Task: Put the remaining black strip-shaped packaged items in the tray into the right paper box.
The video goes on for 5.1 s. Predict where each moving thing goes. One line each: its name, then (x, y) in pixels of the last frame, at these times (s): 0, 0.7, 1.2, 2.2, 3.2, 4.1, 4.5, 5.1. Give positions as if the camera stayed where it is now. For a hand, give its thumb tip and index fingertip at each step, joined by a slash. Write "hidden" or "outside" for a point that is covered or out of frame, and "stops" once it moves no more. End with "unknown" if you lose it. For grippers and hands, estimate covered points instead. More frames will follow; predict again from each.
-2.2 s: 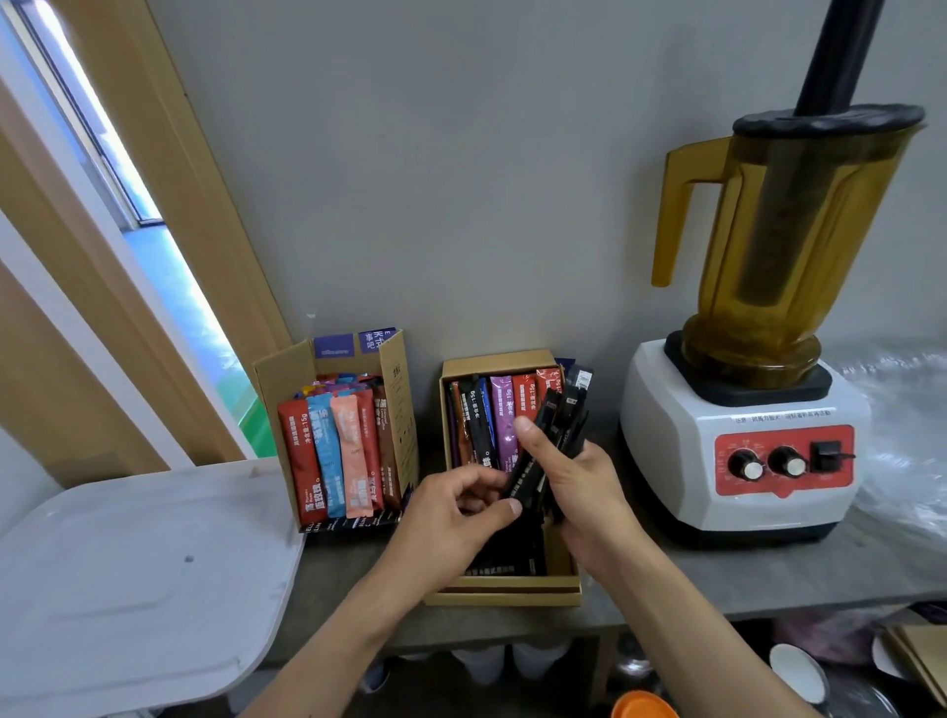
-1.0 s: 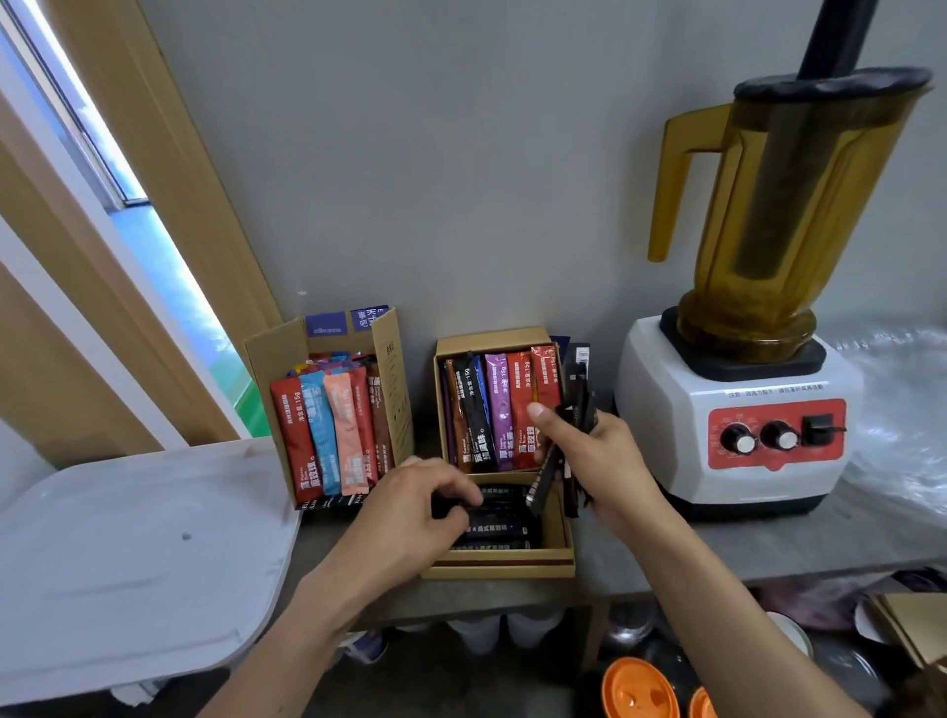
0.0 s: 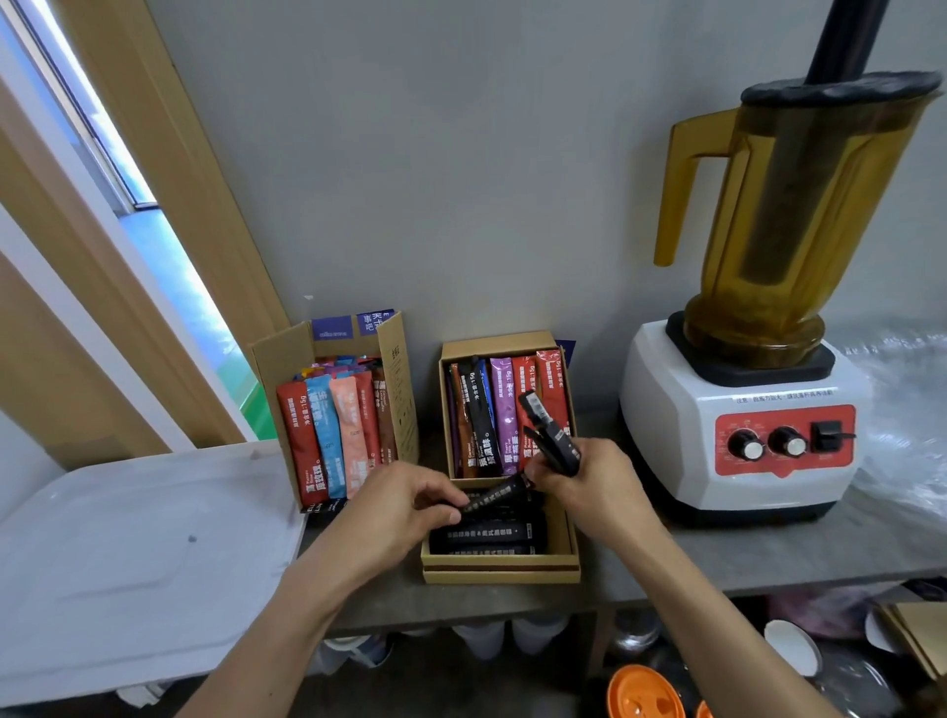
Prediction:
bunch of black stick sachets: (550, 435) (521, 440) (554, 415) (579, 416) (545, 445) (569, 426) stops
black stick sachet: hidden hidden (489, 442) (493, 503) hidden hidden hidden hidden
left hand: (459, 509)/(472, 498) (489, 432)/(489, 420) (447, 443)/(450, 423) (513, 505)/(507, 483) (462, 488)/(470, 468) (454, 469)/(466, 457) (457, 489)/(467, 467) (468, 467)/(453, 425)
right hand: (528, 468)/(540, 462) (496, 494)/(514, 439) (526, 443)/(519, 436) (562, 383)/(541, 425) (523, 472)/(543, 467) (541, 436)/(529, 446) (536, 472)/(536, 456) (530, 468)/(542, 460)

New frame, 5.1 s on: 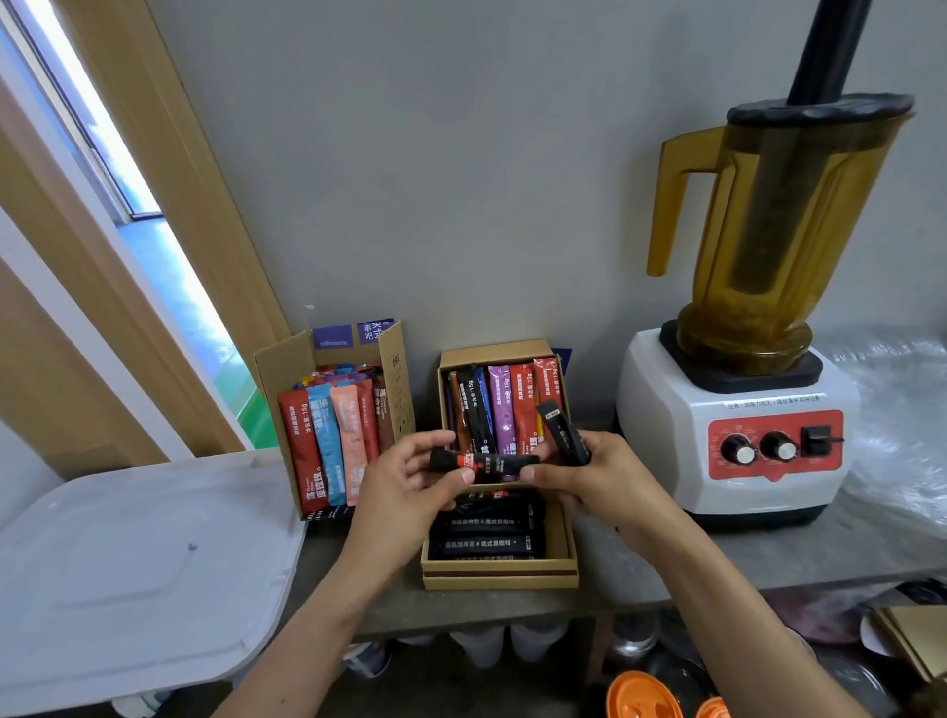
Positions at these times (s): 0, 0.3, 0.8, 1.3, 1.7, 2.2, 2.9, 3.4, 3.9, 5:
bunch of black stick sachets: (564, 434) (569, 424) (551, 441) (541, 439) (551, 452) hidden hidden hidden hidden hidden
black stick sachet with red mark: (485, 463) (472, 466) (490, 488) (492, 511) stops
black stick sachet: hidden hidden hidden hidden (508, 455) (524, 457) (495, 536) hidden hidden hidden
black stick sachet: hidden hidden hidden hidden hidden (559, 439) (581, 434) (554, 469) (534, 455) (485, 538)
left hand: (467, 473)/(452, 431) (468, 453)/(448, 418) (493, 490)/(491, 481) (479, 456)/(479, 427) (469, 443)/(479, 434) (517, 501)/(498, 476) (461, 529)/(477, 523) (536, 510)/(521, 482) (521, 509)/(511, 476) (447, 521)/(446, 508)
right hand: (528, 473)/(540, 466) (530, 446)/(535, 450) (517, 474)/(527, 465) (522, 444)/(535, 442) (515, 460)/(519, 460) (513, 438)/(527, 452) (538, 417)/(534, 432) (552, 404)/(529, 421) (555, 405)/(534, 405) (527, 530)/(533, 509)

